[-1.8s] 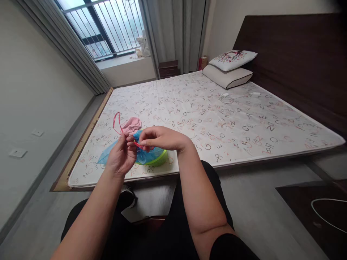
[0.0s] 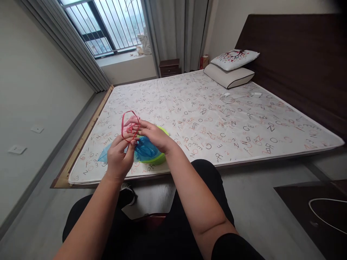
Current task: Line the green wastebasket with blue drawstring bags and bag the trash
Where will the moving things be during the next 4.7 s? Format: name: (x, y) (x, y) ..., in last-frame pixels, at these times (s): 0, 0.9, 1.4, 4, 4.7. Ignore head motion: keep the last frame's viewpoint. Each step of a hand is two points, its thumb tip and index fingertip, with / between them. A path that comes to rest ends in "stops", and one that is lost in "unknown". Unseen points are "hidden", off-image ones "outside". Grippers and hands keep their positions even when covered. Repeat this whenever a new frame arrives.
blue bag with red drawstring: (145, 149) (148, 146) (147, 147) hidden (112, 157)
left hand: (137, 142)/(140, 139) (126, 147)/(131, 145) (104, 162)/(108, 162) (135, 183)/(138, 180) (126, 186)/(130, 182)
right hand: (135, 132)/(128, 122) (169, 114)/(171, 112) (161, 120)/(162, 116) unknown

